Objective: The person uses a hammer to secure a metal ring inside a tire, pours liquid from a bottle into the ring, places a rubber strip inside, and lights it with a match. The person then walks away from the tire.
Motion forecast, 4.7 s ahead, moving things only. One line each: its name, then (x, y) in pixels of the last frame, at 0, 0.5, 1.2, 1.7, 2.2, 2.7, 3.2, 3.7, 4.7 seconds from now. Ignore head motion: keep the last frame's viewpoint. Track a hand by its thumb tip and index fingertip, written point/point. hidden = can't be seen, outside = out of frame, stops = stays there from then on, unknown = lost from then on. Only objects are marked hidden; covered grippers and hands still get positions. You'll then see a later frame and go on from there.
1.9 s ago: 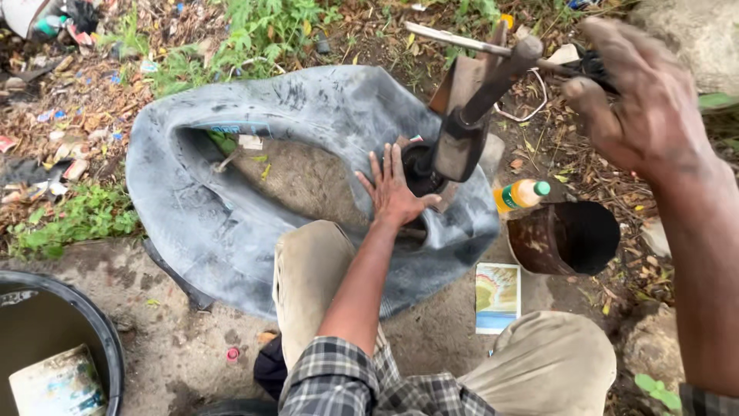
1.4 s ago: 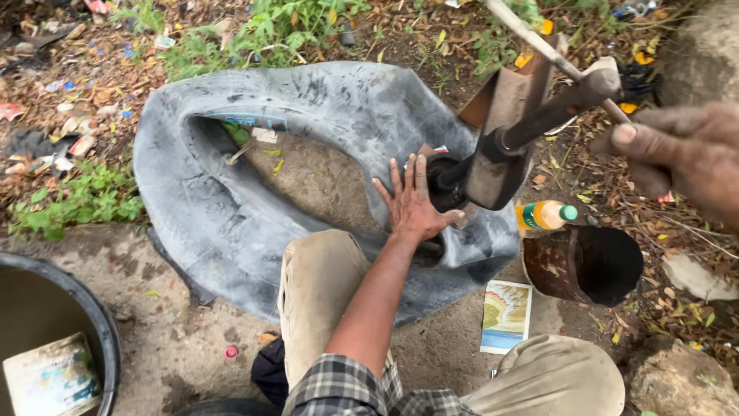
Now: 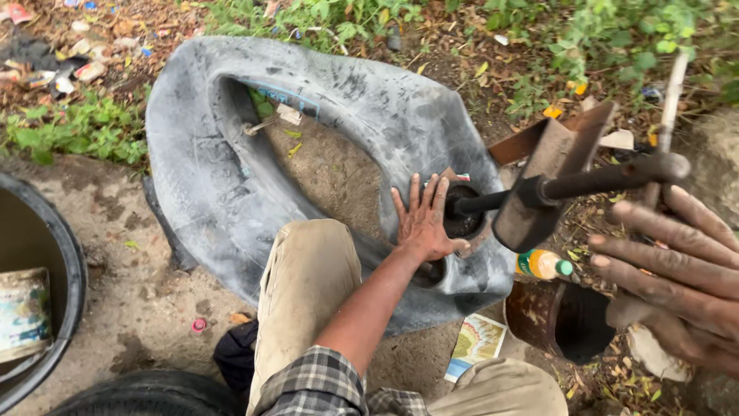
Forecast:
thin metal rod: (661, 156) (653, 162) (640, 174) (587, 150) (601, 155) (601, 155) (601, 155) (590, 166) (554, 226)
dark metal press screw: (606, 179) (611, 195) (592, 179) (562, 159) (557, 160) (557, 160) (557, 160) (527, 179) (514, 226)
gray rubber inner tube: (326, 185) (326, 185) (326, 185) (335, 188) (340, 191) (338, 191) (341, 200) (321, 194) (321, 194)
left hand: (466, 248)/(443, 176) (469, 253)/(446, 181) (466, 245)/(443, 166) (418, 249)/(401, 249) (430, 253)/(421, 248) (398, 273)/(384, 283) (373, 216)/(370, 213) (533, 134)/(471, 149) (515, 179)/(481, 206)
right hand: (622, 318)/(611, 264) (630, 311)/(622, 285) (602, 187)/(650, 147) (595, 170)/(639, 128) (481, 266)/(506, 267) (497, 266)/(503, 270) (505, 260)/(520, 254) (629, 173)/(625, 142) (611, 223)/(603, 229)

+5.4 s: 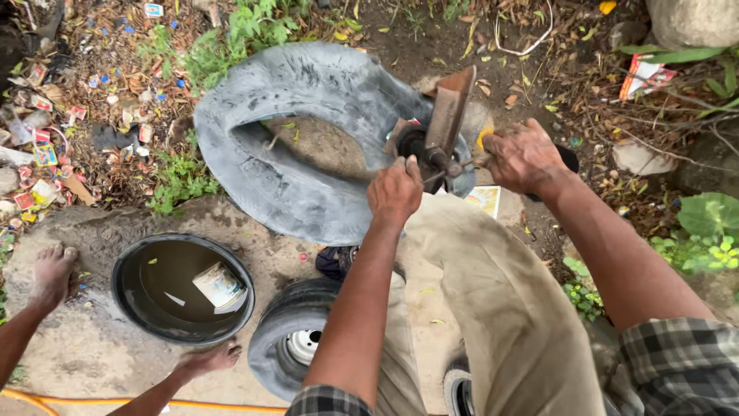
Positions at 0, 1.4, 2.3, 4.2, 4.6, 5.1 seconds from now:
thin metal rod: (454, 170) (444, 178) (458, 186) (448, 156) (462, 154) (459, 183)
left hand: (413, 157)/(407, 171) (441, 134)/(439, 122) (369, 187)/(386, 177) (437, 196)/(441, 189) (444, 196)/(446, 189) (450, 206)/(454, 201)
right hand: (485, 158)/(493, 155) (441, 224)/(448, 211) (492, 174)/(503, 173) outside (523, 202)/(519, 163) (480, 166)/(475, 146)

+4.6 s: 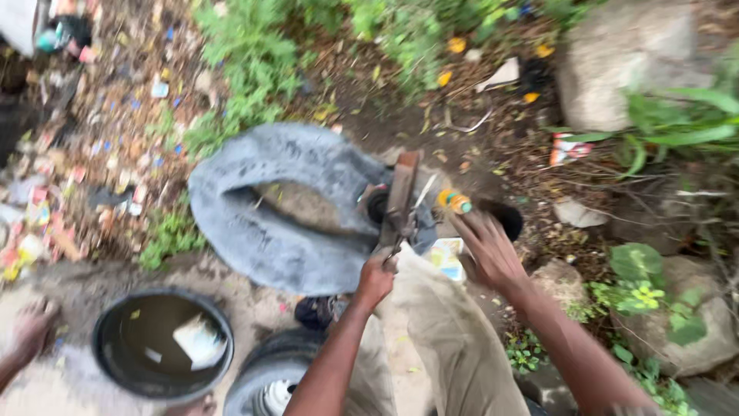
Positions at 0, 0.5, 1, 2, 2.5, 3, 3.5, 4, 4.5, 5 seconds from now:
thin metal rod: (413, 215) (413, 238) (413, 245) (410, 258) (406, 252) (400, 248) (396, 251) (402, 239) hidden hidden
left hand: (399, 251)/(402, 245) (406, 259)/(411, 254) (405, 266)/(410, 285) (405, 291)/(394, 306) (391, 264)/(379, 292) (385, 259)/(367, 280) (380, 271)/(370, 287) (368, 261)/(364, 261) (302, 375)/(299, 377) (182, 371)/(174, 374)
right hand: (466, 255)/(459, 223) (430, 224)/(426, 207) (425, 232)/(421, 215) (432, 246)/(429, 229) (427, 243)/(429, 232) (412, 243)/(421, 229) (416, 242)/(414, 220) (445, 207)/(428, 208) (556, 275)/(553, 269) outside

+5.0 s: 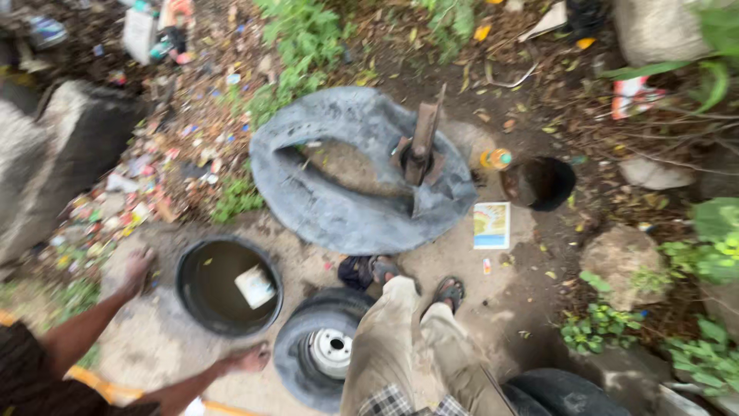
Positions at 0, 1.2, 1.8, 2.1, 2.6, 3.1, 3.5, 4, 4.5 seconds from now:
plastic bottle of yellow liquid: (494, 159) (494, 159) (494, 159) (496, 159) (494, 197) (456, 209) (446, 223) (427, 218) (440, 223)
green bottle cap: (506, 158) (506, 158) (506, 158) (506, 155) (513, 195) (472, 197) (453, 199) (421, 209) (436, 216)
left hand: (236, 297)/(230, 301) (408, 223)/(390, 199) (435, 207)/(418, 179) (431, 203)/(423, 183) (470, 220)/(464, 174) (460, 227)/(455, 196) (430, 234)/(441, 193) (422, 217)/(430, 201) (438, 225)/(441, 213)
right hand: (516, 385)/(519, 386) (468, 267)/(468, 265) (486, 160)/(530, 149) (489, 153)/(515, 143) (495, 203)/(517, 184) (440, 238)/(462, 201) (433, 235)/(446, 208) (416, 232)/(432, 212) (429, 234)/(442, 211)

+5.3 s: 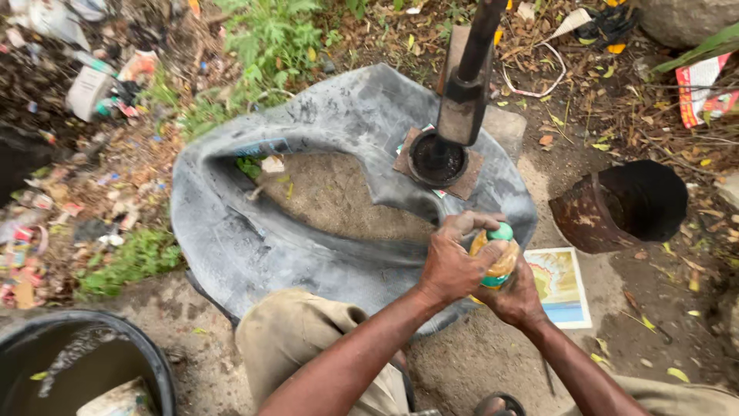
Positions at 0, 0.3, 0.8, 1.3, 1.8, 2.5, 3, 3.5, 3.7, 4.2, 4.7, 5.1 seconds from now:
plastic bottle of yellow liquid: (493, 260) (487, 252) (489, 250) (485, 252) (483, 247) (472, 251) (470, 251) (463, 249) (460, 252) (464, 250) (501, 206) (500, 197)
green bottle cap: (500, 233) (494, 222) (496, 220) (490, 220) (487, 223) (475, 224) (474, 223) (469, 222) (466, 223) hidden hidden hidden
left hand: (505, 247)/(495, 231) (503, 237)/(487, 223) (506, 233)/(492, 221) (511, 233)/(484, 222) (500, 238)/(481, 223) (494, 238)/(470, 224) (489, 238)/(472, 210) (475, 240)/(478, 204) (464, 241)/(479, 207) (432, 193)/(427, 181) (382, 158)/(386, 156) (377, 152)/(384, 151)
right hand: (468, 287)/(485, 247) (463, 275)/(480, 237) (464, 274)/(482, 234) (463, 273)/(481, 236) (462, 272)/(482, 237) (454, 274)/(473, 239) (455, 274)/(473, 241) (448, 278)/(470, 241) (449, 280)/(466, 243) (451, 277)/(470, 242) (489, 232)/(509, 198) (491, 221)/(506, 183)

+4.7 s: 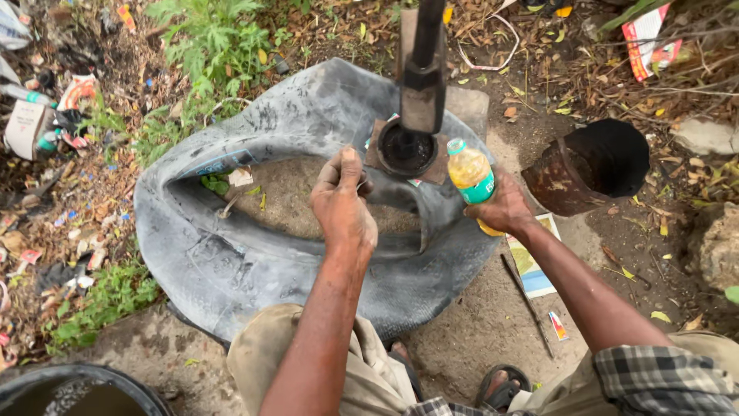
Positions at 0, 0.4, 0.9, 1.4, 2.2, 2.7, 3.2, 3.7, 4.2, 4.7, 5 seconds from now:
plastic bottle of yellow liquid: (475, 183) (472, 174) (473, 172) (475, 171) (476, 170) (475, 168) (476, 168) (477, 168) (476, 168) (472, 166) (472, 172)
left hand: (348, 155)/(352, 152) (341, 150)/(349, 147) (345, 149)/(354, 146) (350, 148)/(358, 144) (348, 147)/(356, 145) (347, 146)/(356, 143) (348, 147)/(358, 145) (349, 147)/(357, 145) (349, 148)/(358, 145) (363, 150)/(364, 141) (384, 155)/(380, 143)
right hand: (466, 211)/(481, 174) (467, 200)/(476, 160) (469, 200)/(482, 160) (474, 198)/(487, 161) (475, 197)/(487, 161) (476, 195)/(486, 159) (476, 195)/(488, 161) (476, 195)/(488, 161) (477, 195)/(487, 160) (470, 194)/(480, 159) (462, 201)/(475, 157)

